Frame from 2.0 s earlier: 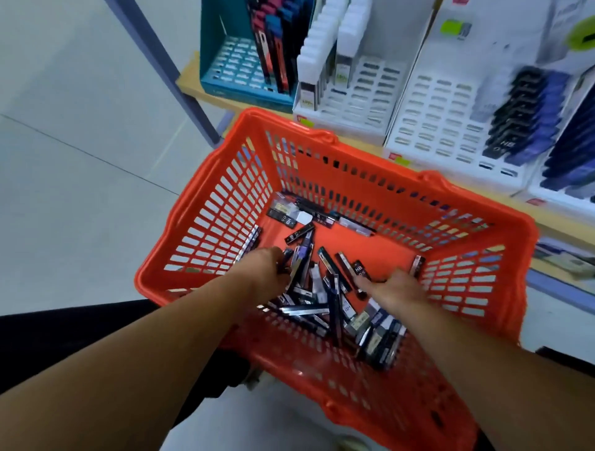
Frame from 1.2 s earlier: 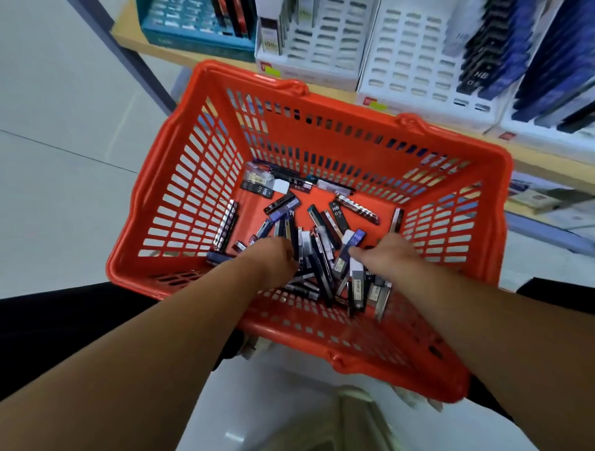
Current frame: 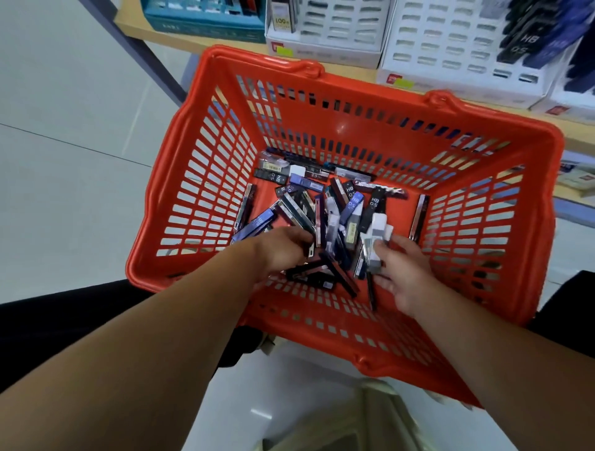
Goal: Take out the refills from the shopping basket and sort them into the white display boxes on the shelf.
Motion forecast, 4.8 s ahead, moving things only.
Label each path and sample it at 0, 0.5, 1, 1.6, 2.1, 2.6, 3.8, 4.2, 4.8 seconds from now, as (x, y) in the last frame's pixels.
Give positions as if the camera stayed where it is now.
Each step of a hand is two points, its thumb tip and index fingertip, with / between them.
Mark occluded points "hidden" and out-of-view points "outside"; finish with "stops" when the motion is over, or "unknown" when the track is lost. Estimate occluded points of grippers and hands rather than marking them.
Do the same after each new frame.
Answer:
bunch of slim dark refill cases: hidden hidden hidden hidden hidden hidden (308, 209) (312, 203) (305, 192)
white-capped clear refill case: hidden hidden hidden hidden hidden (393, 200) (375, 197) (372, 199) (371, 192)
left hand: (296, 262)/(315, 243) (308, 276)/(307, 276) (326, 257)/(331, 247) (315, 282)/(319, 277) (319, 244)/(314, 250) (301, 215)/(278, 199) (329, 211)/(278, 209) (329, 209)/(299, 201) (320, 189)/(302, 190)
right hand: (369, 241)/(382, 234) (358, 279)/(365, 289) (358, 259)/(361, 260) (363, 313)/(372, 306) (384, 247)/(378, 243) (379, 205)/(388, 220) (349, 212)/(378, 208) (345, 205)/(370, 204) (357, 190)/(366, 191)

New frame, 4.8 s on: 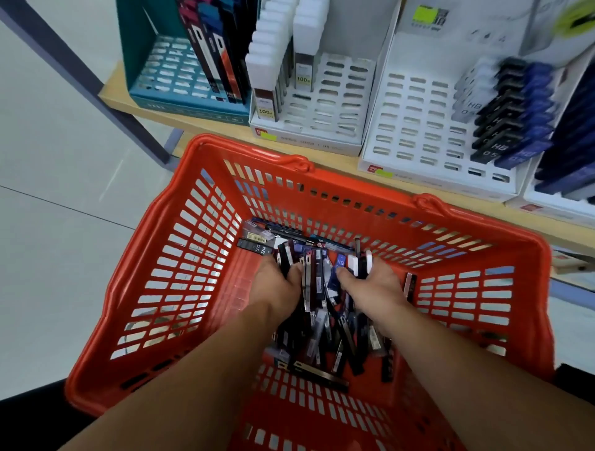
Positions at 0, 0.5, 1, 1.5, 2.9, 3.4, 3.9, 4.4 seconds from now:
bunch of slim dark refill cases: (286, 262) (279, 245) (239, 56) hidden (586, 36) (519, 127) (516, 140) outside
white-capped clear refill case: (354, 266) (382, 257) hidden hidden outside outside outside outside
white-capped clear refill case: (367, 265) (401, 251) hidden hidden outside outside outside outside
black HB refill case: hidden (387, 295) hidden hidden outside outside outside outside
left hand: (301, 260)/(283, 258) (295, 249)/(296, 251) (380, 24)/(329, 63) unknown
right hand: (340, 264)/(350, 263) (344, 266)/(354, 257) (481, 91)/(539, 68) unknown

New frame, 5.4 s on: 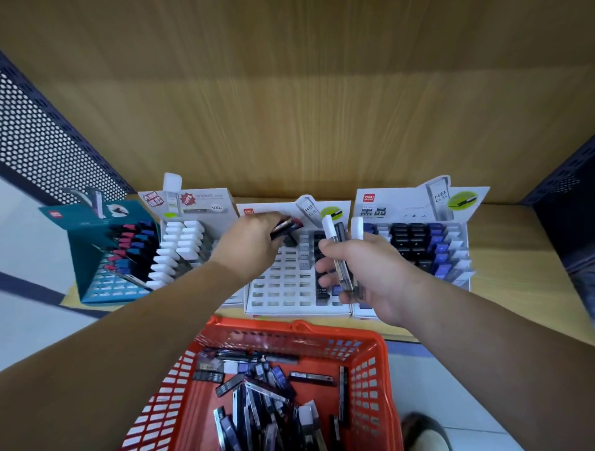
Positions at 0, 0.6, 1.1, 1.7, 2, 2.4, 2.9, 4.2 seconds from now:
bunch of slim dark refill cases: (284, 228) (280, 227) (283, 241) (270, 220) (276, 225) (285, 230) (278, 227) (238, 246)
white-capped clear refill case: (337, 249) (324, 253) (337, 255) (344, 261) (350, 264) (346, 264) (346, 263) (301, 204)
white-capped clear refill case: (358, 246) (352, 257) (353, 258) (354, 259) (360, 263) (358, 263) (358, 262) (315, 198)
black HB refill case: (343, 244) (331, 251) (323, 265) (283, 238) (287, 247) (288, 247) (284, 245) (282, 236)
left hand: (278, 233)/(283, 234) (277, 231)/(277, 236) (322, 256)/(303, 260) (277, 238)/(274, 230) (276, 235)/(280, 233) (278, 233)/(283, 234) (275, 233)/(273, 238) (259, 245)/(259, 242)
right hand: (321, 245)/(323, 248) (314, 258)/(312, 258) (312, 285)/(315, 272) (331, 258)/(325, 264) (337, 260)/(331, 265) (332, 257)/(326, 261) (332, 258)/(328, 268) (291, 220)/(300, 223)

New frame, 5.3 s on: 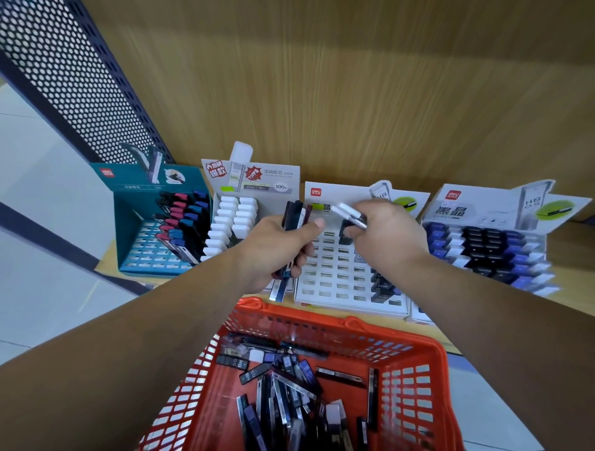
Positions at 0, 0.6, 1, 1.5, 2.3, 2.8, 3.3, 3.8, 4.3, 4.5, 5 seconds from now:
bunch of slim dark refill cases: (290, 242) (221, 215) (192, 231) (202, 243) (167, 281) (262, 273) (199, 224) (194, 208) (234, 224) (245, 233) (215, 214)
white-capped clear refill case: (348, 217) (301, 227) (301, 245) (322, 194) (357, 245) (337, 243) (285, 277) (223, 246) (237, 243) stops
white-capped clear refill case: (353, 213) (322, 217) (320, 232) (344, 188) (380, 243) (357, 245) (307, 266) (322, 256) (298, 248) (301, 251) (283, 252)
slim blue refill case: (280, 284) (256, 255) (262, 254) (265, 235) (273, 288) (288, 282) hidden hidden hidden hidden hidden
left hand: (321, 222)/(315, 239) (238, 174)/(254, 183) (216, 192)/(236, 190) (238, 228)/(239, 246) (207, 252)/(222, 282) (292, 310)/(269, 313) (256, 218)/(239, 251) (209, 229)/(195, 234) (231, 230)/(221, 237) (243, 242)/(229, 248) (227, 228)/(211, 232)
right hand: (353, 223)/(353, 226) (271, 262)/(280, 257) (285, 279)/(291, 276) (295, 217)/(291, 223) (309, 232)/(304, 249) (300, 218)/(290, 248) (254, 270)/(257, 268) (302, 209)/(286, 256) (291, 232)/(291, 233) (294, 237)/(300, 238) (283, 240)/(290, 237)

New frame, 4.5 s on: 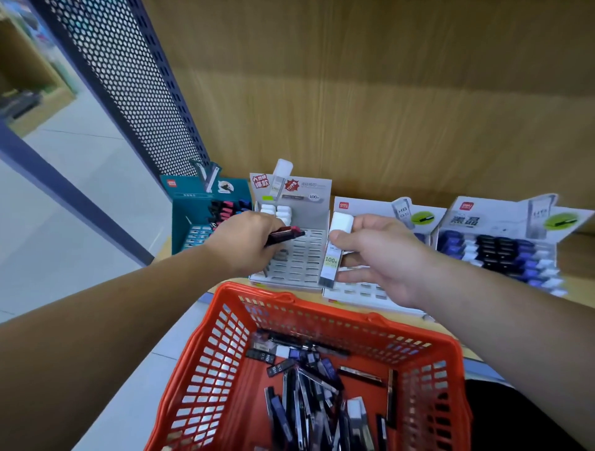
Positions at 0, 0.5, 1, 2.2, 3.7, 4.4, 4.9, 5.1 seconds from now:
bunch of slim dark refill cases: (284, 235) (262, 218) (199, 275) (159, 271) (179, 244) (170, 239) (176, 227) (176, 237)
white-capped clear refill case: (335, 249) (320, 249) (271, 248) hidden hidden hidden hidden hidden
left hand: (282, 243)/(271, 247) (271, 230)/(258, 233) (214, 266)/(211, 276) (179, 246)/(189, 248) (192, 249)/(193, 247) (183, 237)/(185, 238) (193, 219)/(194, 221) (192, 233)/(193, 236)
right hand: (329, 237)/(334, 238) (321, 239)/(327, 237) (273, 242)/(273, 242) (204, 270)/(216, 272) (194, 201)/(196, 200) (194, 202)/(191, 201) (193, 197)/(190, 192) (201, 197)/(198, 191)

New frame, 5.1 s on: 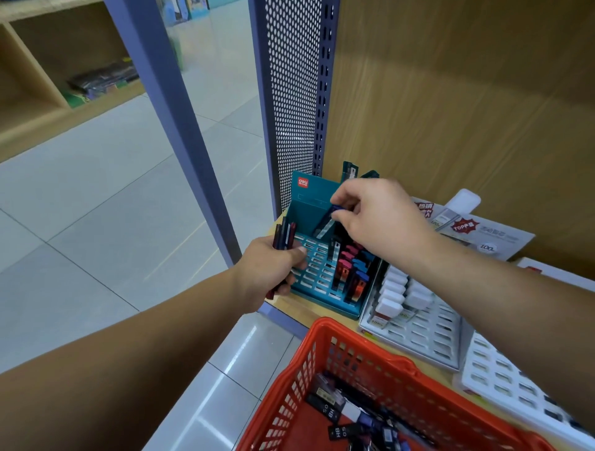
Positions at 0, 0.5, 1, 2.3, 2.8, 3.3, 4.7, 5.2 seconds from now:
bunch of slim dark refill cases: (283, 246) (283, 250) (283, 253) (278, 257) (280, 247) (289, 240) (281, 244) (295, 242)
slim blue refill case: (326, 222) (327, 231) (326, 231) (331, 236) (331, 236) hidden hidden hidden
slim teal refill case: hidden hidden hidden (281, 244) (313, 233) hidden (326, 237) (327, 236)
left hand: (303, 247)/(301, 250) (305, 253)/(302, 253) (302, 255)/(300, 254) (289, 232)/(302, 252) (309, 242)/(307, 250) (313, 243)/(306, 241) (288, 237)/(290, 244) (298, 256)/(298, 261)
right hand: (335, 209)/(331, 201) (331, 211)/(327, 212) (329, 215)/(326, 214) (335, 224)/(325, 214) (329, 225)/(324, 212) (304, 246)/(306, 241) (326, 216)/(325, 215) (335, 207)/(331, 214)

